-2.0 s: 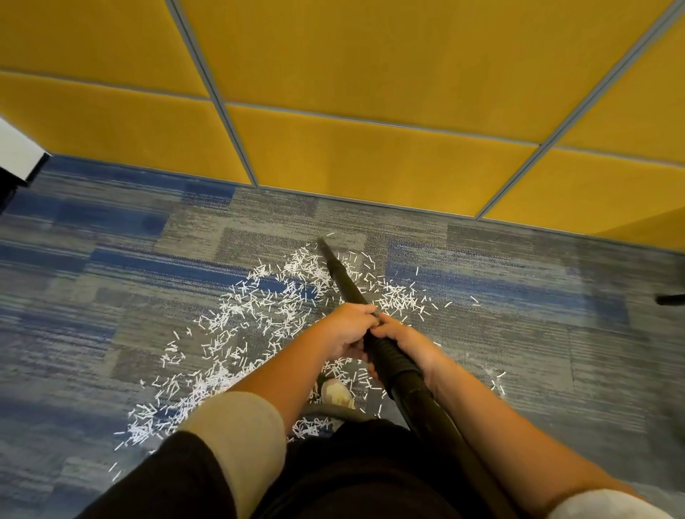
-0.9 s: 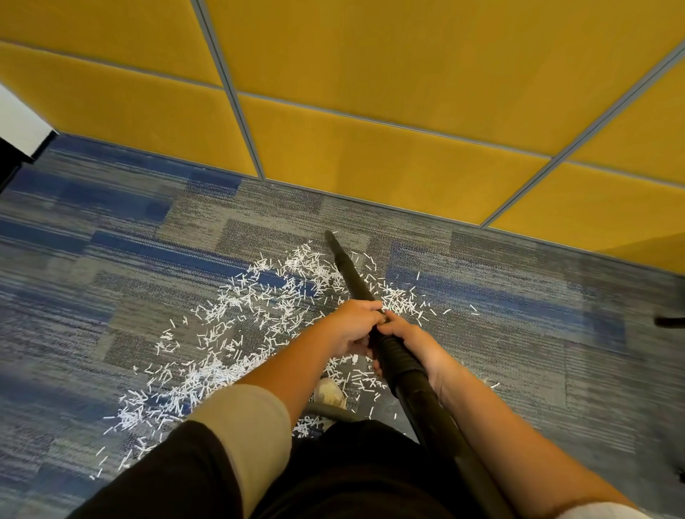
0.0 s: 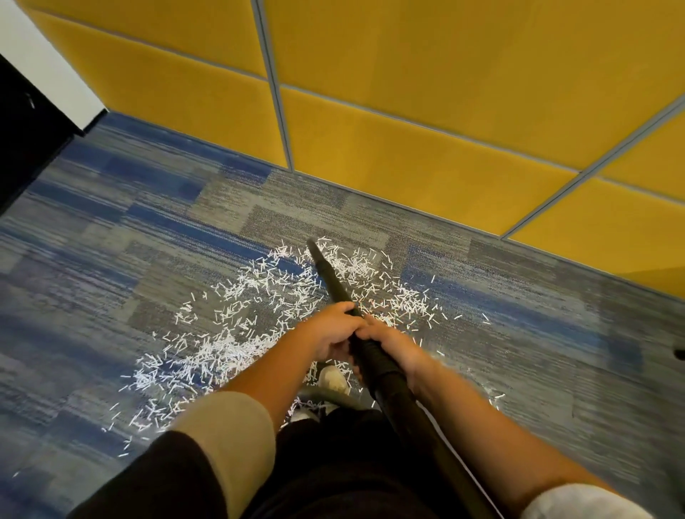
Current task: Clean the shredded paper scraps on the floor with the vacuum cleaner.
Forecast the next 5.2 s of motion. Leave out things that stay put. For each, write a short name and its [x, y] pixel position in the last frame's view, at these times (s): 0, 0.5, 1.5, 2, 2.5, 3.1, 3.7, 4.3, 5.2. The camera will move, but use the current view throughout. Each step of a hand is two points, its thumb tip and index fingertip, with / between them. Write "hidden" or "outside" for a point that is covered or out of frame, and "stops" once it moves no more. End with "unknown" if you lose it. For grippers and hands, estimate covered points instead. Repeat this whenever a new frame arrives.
black vacuum wand with gray hose: [366, 350] [373, 363] [422, 341] [403, 341] [404, 317] [379, 327] [384, 315] [371, 327] [363, 341]
left hand: [366, 322]/[359, 301] [368, 337]/[356, 315] [417, 316]/[396, 299] [391, 316]/[381, 309] [395, 299]/[393, 301] [359, 309]/[373, 306] [365, 293]/[378, 290] [351, 305]/[364, 304] [342, 321]/[354, 322]
right hand: [352, 338]/[347, 322] [361, 355]/[355, 344] [412, 333]/[396, 322] [389, 335]/[374, 324] [388, 311]/[376, 302] [363, 322]/[351, 314] [367, 311]/[353, 300] [354, 324]/[342, 316] [347, 341]/[336, 335]

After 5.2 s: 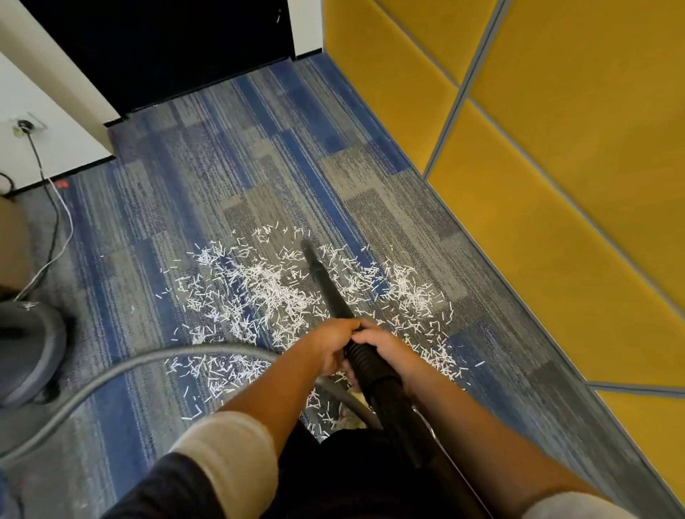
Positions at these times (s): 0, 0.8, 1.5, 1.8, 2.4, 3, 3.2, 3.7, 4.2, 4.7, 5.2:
black vacuum wand with gray hose: [362, 354] [336, 339] [264, 329] [230, 329] [229, 324] [250, 334] [241, 330] [226, 326] [230, 322] [231, 323] [222, 326]
left hand: [358, 324]/[367, 334] [338, 308]/[346, 316] [276, 302]/[279, 308] [241, 304]/[247, 308] [237, 297]/[240, 301] [262, 305]/[260, 309] [252, 303]/[254, 309] [233, 297]/[240, 305] [238, 293]/[246, 304] [241, 294]/[247, 305] [231, 298]/[237, 308]
right hand: [347, 342]/[343, 330] [320, 325]/[316, 311] [247, 310]/[249, 297] [212, 313]/[214, 302] [210, 310]/[212, 297] [237, 317]/[242, 303] [224, 314]/[230, 302] [205, 311]/[216, 305] [205, 306]/[212, 313] [207, 306]/[211, 313] [199, 312]/[202, 319]

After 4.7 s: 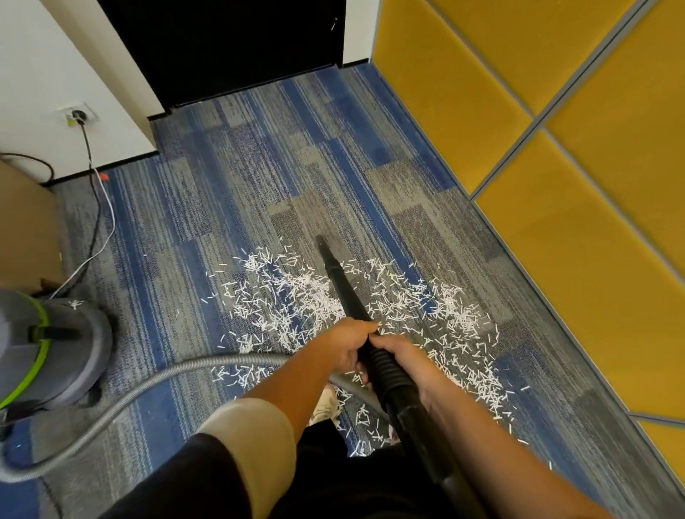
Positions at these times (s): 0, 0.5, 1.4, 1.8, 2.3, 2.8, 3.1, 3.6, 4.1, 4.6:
black vacuum wand with gray hose: [376, 357] [369, 361] [362, 359] [343, 355] [346, 352] [345, 351] [318, 368] [337, 358] [292, 375] [289, 378]
left hand: [378, 327]/[379, 337] [369, 330]/[373, 340] [354, 331]/[358, 338] [342, 332]/[336, 327] [343, 327]/[329, 321] [340, 324]/[321, 313] [312, 345]/[304, 340] [329, 334]/[302, 317] [279, 351]/[250, 339] [277, 353]/[247, 343]
right hand: [364, 342]/[358, 347] [357, 348]/[353, 354] [350, 354]/[343, 353] [328, 349]/[322, 351] [332, 347]/[325, 345] [331, 346]/[323, 340] [302, 366]/[297, 371] [322, 355]/[316, 349] [275, 375]/[268, 373] [272, 378]/[266, 383]

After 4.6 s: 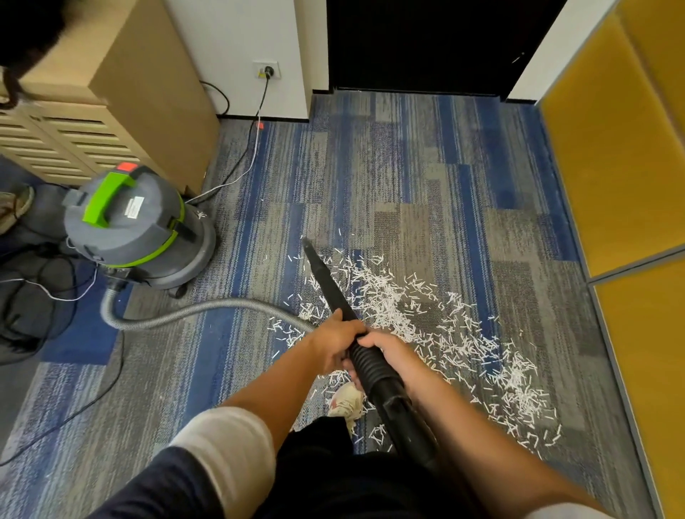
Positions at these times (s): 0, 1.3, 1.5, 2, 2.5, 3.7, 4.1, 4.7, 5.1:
black vacuum wand with gray hose: [366, 356] [400, 353] [411, 362] [410, 355] [389, 355] [356, 368] [329, 366] [368, 380] [383, 378]
left hand: [366, 329]/[338, 308] [408, 328]/[382, 306] [420, 336]/[390, 312] [414, 328]/[387, 304] [395, 329]/[364, 306] [356, 341]/[333, 323] [329, 339]/[312, 327] [367, 353]/[351, 343] [382, 349]/[351, 330]
right hand: [356, 348]/[348, 349] [391, 341]/[385, 338] [404, 351]/[396, 341] [403, 343]/[397, 334] [382, 342]/[377, 336] [345, 361]/[341, 358] [316, 359]/[310, 362] [358, 372]/[350, 351] [371, 373]/[361, 386]

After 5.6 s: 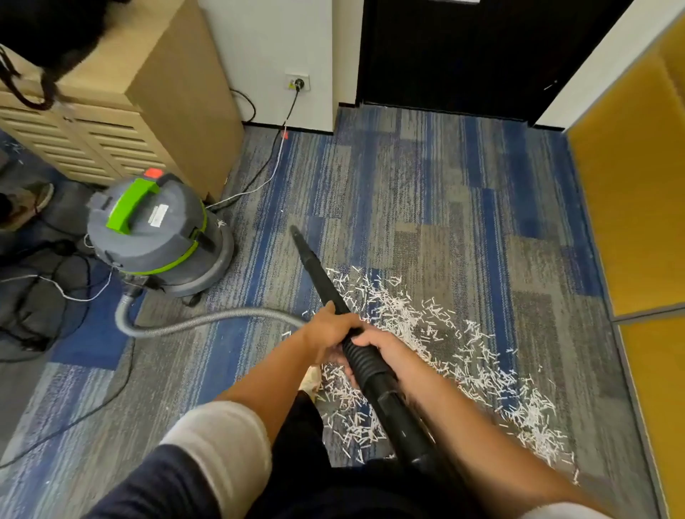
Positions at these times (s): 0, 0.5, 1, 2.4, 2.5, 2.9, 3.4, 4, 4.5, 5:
black vacuum wand with gray hose: [361, 354] [297, 269] [305, 280] [424, 500] [408, 494] [377, 485] [368, 477] [377, 489] [374, 488] outside
left hand: [363, 324]/[355, 317] [299, 250]/[288, 236] [307, 257]/[300, 246] [431, 464]/[436, 477] [412, 459]/[416, 463] [386, 460]/[377, 441] [381, 448]/[376, 432] [394, 461]/[403, 472] [387, 463]/[391, 456] [411, 494]/[398, 445]
right hand: [351, 347]/[344, 331] [285, 260]/[283, 253] [293, 271]/[290, 264] [413, 499]/[404, 458] [398, 495]/[391, 446] [366, 490]/[364, 450] [360, 477]/[362, 436] [372, 476]/[375, 446] [367, 480]/[373, 442] [387, 517]/[392, 482]

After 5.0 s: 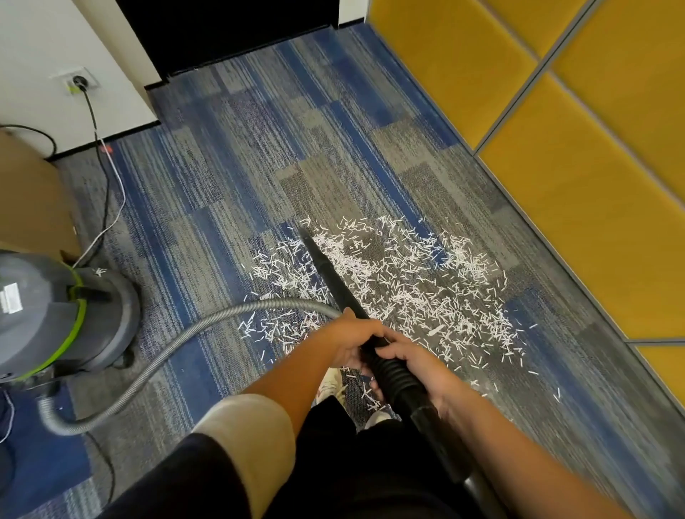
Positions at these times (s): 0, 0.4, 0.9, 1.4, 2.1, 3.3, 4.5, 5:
black vacuum wand with gray hose: [382, 361] [418, 397] [390, 363] [375, 346] [411, 345] [317, 440] [337, 399] [387, 387]
left hand: [384, 335]/[362, 317] [419, 370]/[405, 360] [390, 336]/[375, 326] [378, 323]/[360, 310] [414, 323]/[401, 317] [323, 404]/[312, 387] [333, 366]/[328, 362] [381, 355]/[372, 354]
right hand: [373, 355]/[363, 332] [411, 394]/[400, 369] [382, 358]/[373, 335] [366, 340]/[357, 319] [401, 338]/[390, 313] [303, 438]/[301, 406] [326, 397]/[317, 377] [377, 385]/[364, 362]

